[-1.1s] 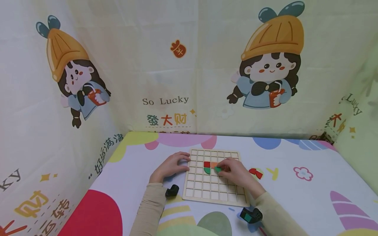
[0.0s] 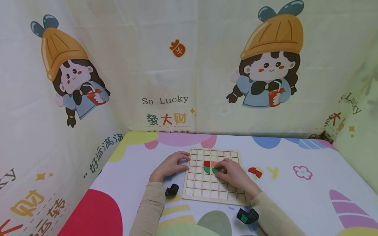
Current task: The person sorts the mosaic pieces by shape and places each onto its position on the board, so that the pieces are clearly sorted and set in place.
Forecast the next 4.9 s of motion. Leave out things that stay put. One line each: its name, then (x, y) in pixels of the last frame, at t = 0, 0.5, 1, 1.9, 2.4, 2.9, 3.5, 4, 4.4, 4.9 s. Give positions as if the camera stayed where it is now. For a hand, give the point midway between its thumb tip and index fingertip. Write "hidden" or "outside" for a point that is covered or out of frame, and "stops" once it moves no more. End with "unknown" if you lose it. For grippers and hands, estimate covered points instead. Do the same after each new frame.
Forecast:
right hand: (215, 174) (215, 173) (215, 173) (220, 169) (245, 163) (262, 168) (259, 175) (261, 175) (264, 171) (264, 173)

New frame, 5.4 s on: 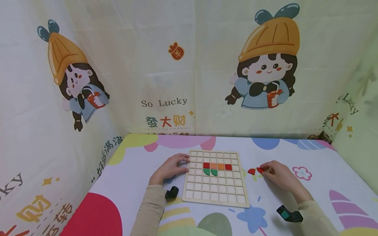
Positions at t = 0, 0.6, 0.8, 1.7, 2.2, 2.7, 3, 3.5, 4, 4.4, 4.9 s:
red quarter-circle mosaic piece: (260, 170) (260, 170) (259, 169) (258, 170) (257, 165) (248, 165) (243, 166) (237, 165) (229, 166) (225, 166) (223, 168)
right hand: (262, 173) (261, 174) (261, 174) (259, 174) (259, 168) (249, 168) (245, 168) (238, 167) (230, 168) (226, 168) (223, 171)

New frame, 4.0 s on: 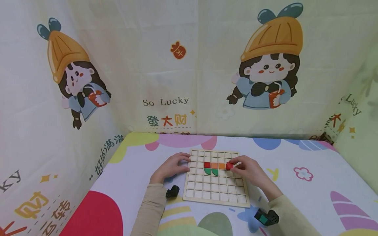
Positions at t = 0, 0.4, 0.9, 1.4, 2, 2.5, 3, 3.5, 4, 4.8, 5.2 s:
red quarter-circle mosaic piece: (230, 166) (226, 166) (224, 168) (223, 172) stops
right hand: (231, 168) (227, 168) (224, 171) (223, 174) (223, 175) (223, 175) (224, 175) (224, 175) (225, 174) (245, 171) (265, 174)

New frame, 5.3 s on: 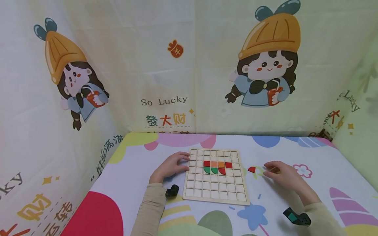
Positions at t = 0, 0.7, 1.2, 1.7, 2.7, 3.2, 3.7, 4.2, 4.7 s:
red quarter-circle mosaic piece: (252, 170) (252, 169) (252, 169) (251, 169) (251, 169) (252, 168) (251, 169) (248, 163) (242, 165)
right hand: (265, 172) (252, 172) (252, 172) (252, 173) (252, 172) (252, 172) (252, 172) (250, 166) (244, 167)

